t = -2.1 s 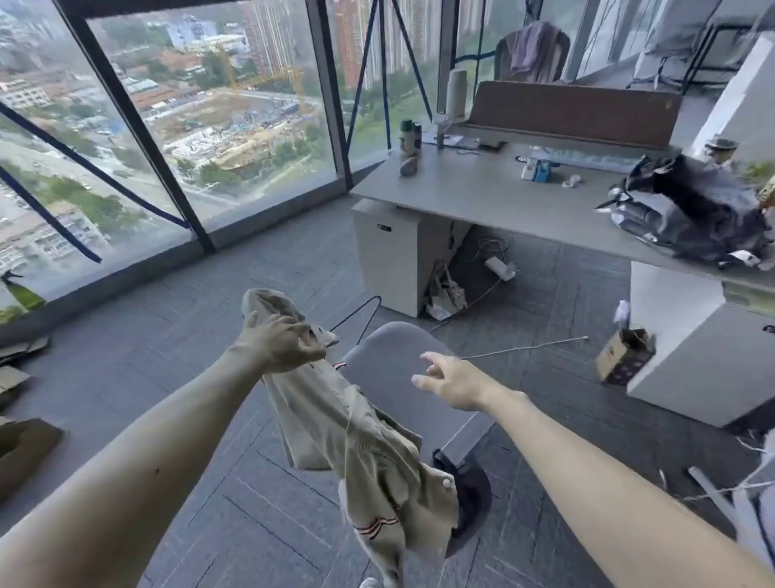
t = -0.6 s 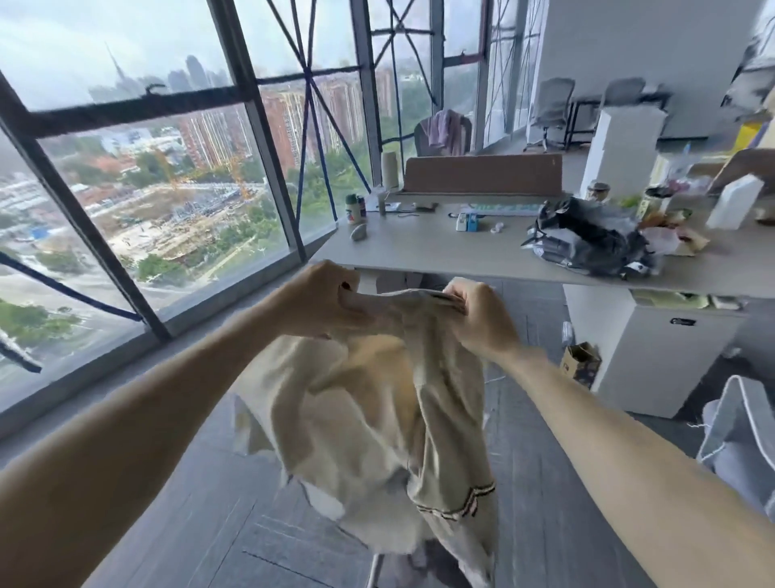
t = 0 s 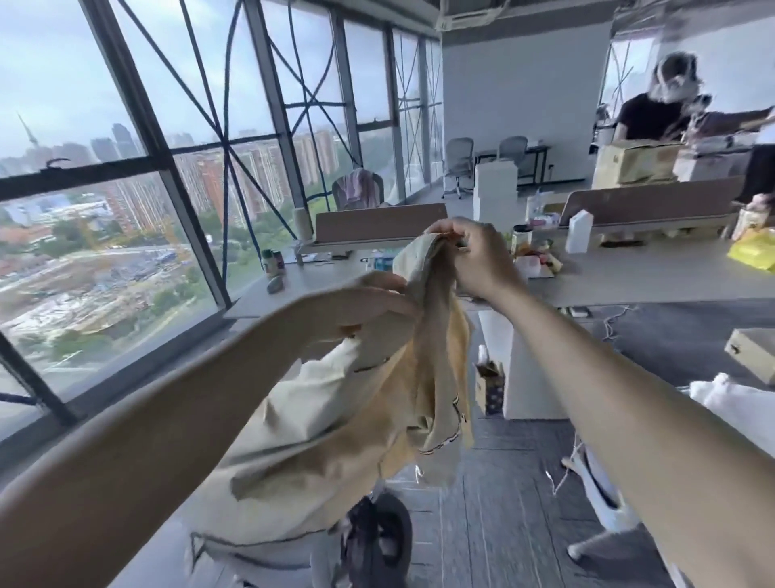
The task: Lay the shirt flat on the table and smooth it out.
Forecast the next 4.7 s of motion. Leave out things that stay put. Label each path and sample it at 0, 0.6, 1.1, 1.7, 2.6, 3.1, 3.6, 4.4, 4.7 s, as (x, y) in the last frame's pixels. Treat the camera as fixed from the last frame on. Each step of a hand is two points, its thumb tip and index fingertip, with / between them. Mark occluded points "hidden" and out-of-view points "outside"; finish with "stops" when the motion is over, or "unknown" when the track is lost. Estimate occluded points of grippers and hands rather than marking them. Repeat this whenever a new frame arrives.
beige shirt with striped sleeve bands: (357, 418) (512, 338) (501, 259) (448, 238) (366, 237) (359, 238) (355, 262) (355, 285) (341, 277)
left hand: (417, 312)/(406, 309) (501, 221)/(502, 212) (483, 194)/(477, 192) (422, 214)/(401, 202) (331, 205)/(326, 202) (325, 201)/(320, 202) (327, 237)/(324, 240) (322, 290)/(320, 293) (287, 264)/(288, 265)
right hand: (441, 245)/(424, 238) (533, 242)/(526, 242) (509, 213)/(501, 213) (447, 178)/(440, 173) (384, 195)/(375, 192) (374, 196)/(369, 196) (372, 234)/(371, 230) (370, 281)/(372, 281) (359, 281)/(358, 284)

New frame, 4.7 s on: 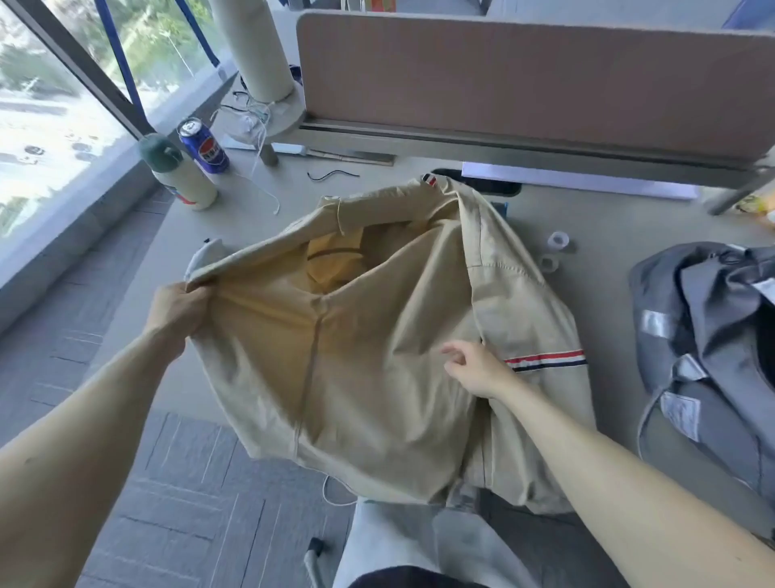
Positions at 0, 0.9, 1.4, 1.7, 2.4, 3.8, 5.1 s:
beige shirt with striped sleeve bands: (394, 352) (431, 364) (462, 362) (483, 358) (453, 380) (360, 337) (355, 326)
left hand: (211, 294)/(211, 305) (391, 406)/(410, 365) (524, 386)/(507, 366) (515, 396)/(470, 356) (439, 444)/(429, 447) (291, 238)/(278, 240) (316, 237)/(313, 231)
right hand: (448, 364)/(441, 354) (539, 378)/(529, 371) (614, 344)/(592, 330) (708, 314)/(684, 300) (626, 337)/(608, 335) (397, 229)/(418, 232) (417, 208)/(413, 216)

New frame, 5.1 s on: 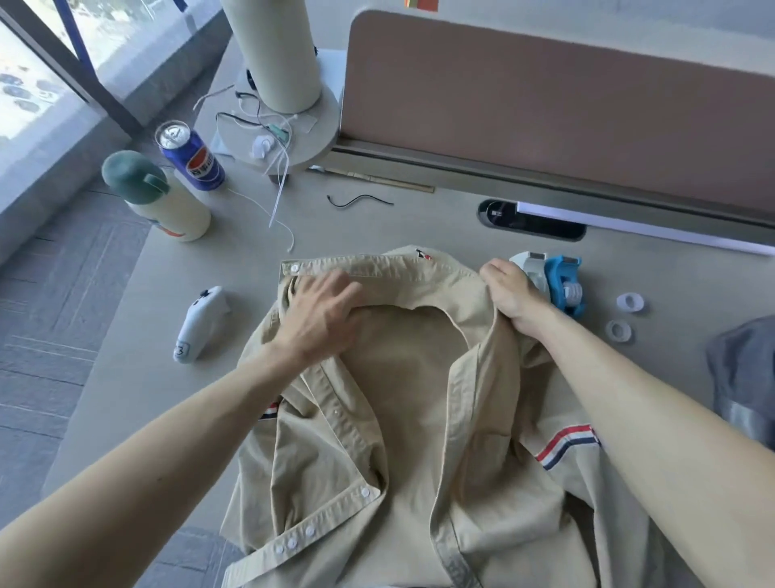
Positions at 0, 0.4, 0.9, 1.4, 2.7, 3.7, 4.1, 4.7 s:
beige shirt with striped sleeve bands: (412, 430) (416, 427) (418, 420) (428, 418) (441, 420) (437, 417) (437, 391) (430, 424)
left hand: (357, 307)/(351, 296) (316, 297)/(327, 289) (315, 226)/(315, 233) (320, 216)/(312, 242) (334, 214)/(326, 237) (349, 230)/(329, 238) (365, 198)/(356, 196) (381, 386)/(358, 386)
right hand: (484, 271)/(481, 284) (462, 275)/(477, 264) (485, 299)/(484, 309) (518, 283)/(510, 286) (549, 294)/(535, 301) (528, 274)/(537, 281) (514, 212)/(507, 227) (501, 346)/(507, 331)

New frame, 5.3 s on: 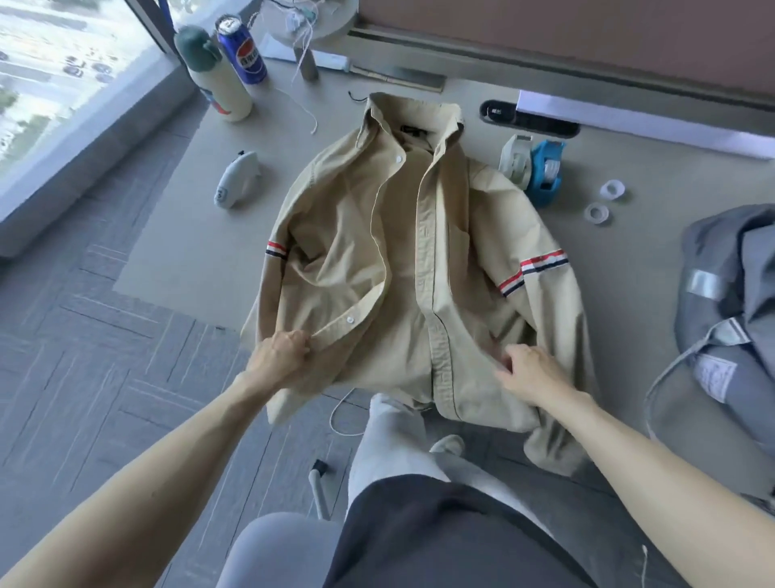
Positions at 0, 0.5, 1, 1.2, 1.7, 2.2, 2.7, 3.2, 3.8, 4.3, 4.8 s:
beige shirt with striped sleeve bands: (406, 273) (406, 279) (400, 272) (392, 266) (393, 267) (403, 271) (405, 274) (399, 263) (407, 248) (401, 244) (410, 266)
left hand: (303, 350)/(303, 352) (373, 407)/(366, 388) (249, 300)/(259, 297) (197, 269)/(206, 262) (291, 275)/(280, 265) (373, 347)/(359, 296) (362, 302)/(355, 286) (385, 135)/(366, 148) (404, 181)/(409, 171) (383, 293)/(372, 296) (395, 372)/(389, 382)
right hand: (491, 370)/(507, 369) (480, 400)/(487, 388) (449, 358)/(479, 342) (448, 355)/(479, 337) (491, 343)/(505, 348) (657, 331)/(663, 350) (630, 263)/(645, 242) (445, 177)/(464, 178) (431, 124)/(433, 114) (434, 263)/(447, 269) (462, 368)/(477, 376)

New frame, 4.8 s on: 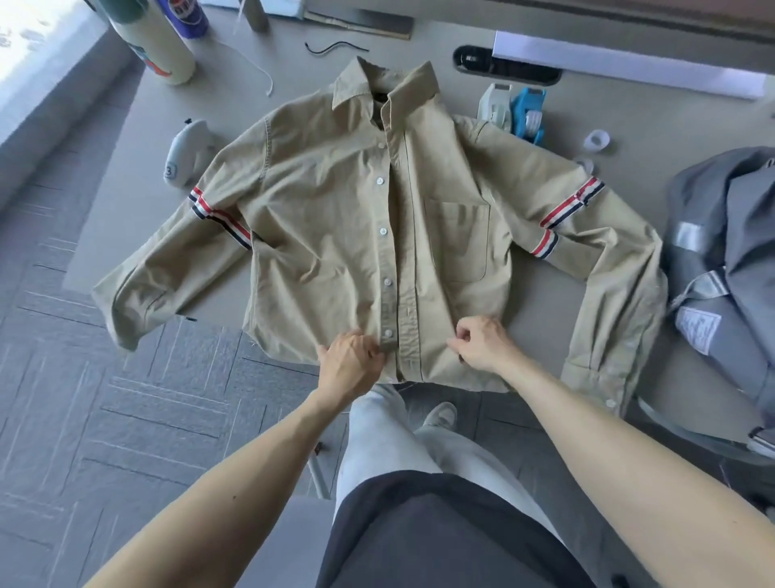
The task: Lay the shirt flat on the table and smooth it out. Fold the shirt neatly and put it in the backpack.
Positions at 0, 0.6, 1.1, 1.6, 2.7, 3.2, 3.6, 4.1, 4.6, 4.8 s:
beige shirt with striped sleeve bands: (387, 236) (392, 249) (378, 266) (380, 248) (396, 220) (391, 235) (391, 235) (391, 235) (369, 221) (347, 221)
left hand: (380, 350)/(375, 361) (435, 364)/(422, 375) (381, 386)/(371, 390) (371, 340)/(351, 351) (430, 42)/(420, 59) (381, 130)/(363, 117) (307, 280)/(278, 265) (173, 263)/(150, 266) (110, 258)/(96, 265) (31, 202)/(24, 207)
right hand: (450, 341)/(466, 347) (455, 364)/(456, 346) (468, 327)/(491, 306) (495, 280)/(509, 289) (631, 133)/(634, 159) (533, 202)/(532, 193) (403, 316)/(402, 275) (333, 287)/(328, 250) (274, 278)/(269, 246) (277, 277)/(271, 252)

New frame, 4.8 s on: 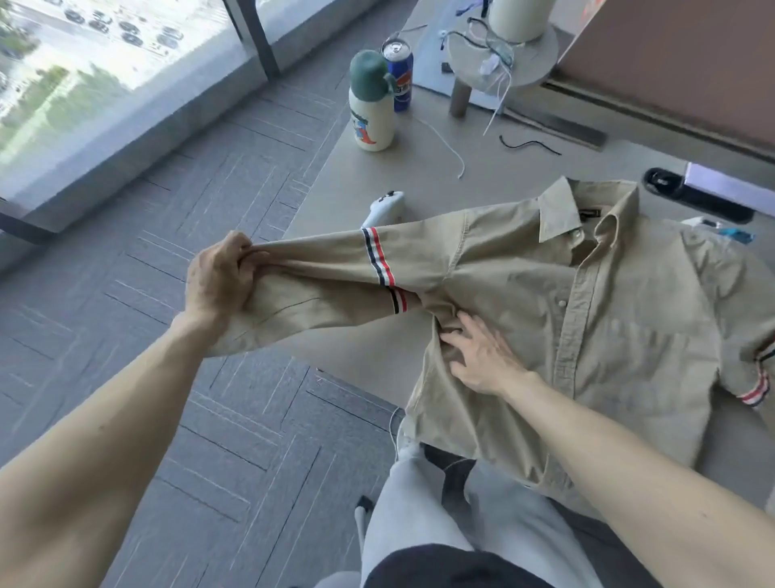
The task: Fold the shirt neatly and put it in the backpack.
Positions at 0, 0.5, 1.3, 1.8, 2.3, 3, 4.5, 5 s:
beige shirt with striped sleeve bands: (569, 339) (568, 337) (558, 333) (559, 342) (575, 348) (573, 381) hidden (626, 340)
left hand: (255, 253)/(246, 256) (260, 282)/(227, 283) (218, 270)/(218, 273) (164, 223)/(181, 224) (176, 188)/(170, 182) (138, 183)/(170, 185) unknown
right hand: (453, 364)/(442, 333) (448, 358)/(437, 322) (424, 341)/(415, 297) (431, 342)/(418, 311) (432, 334)/(425, 294) (209, 224)/(223, 222) (439, 311)/(437, 284) (477, 280)/(462, 270)

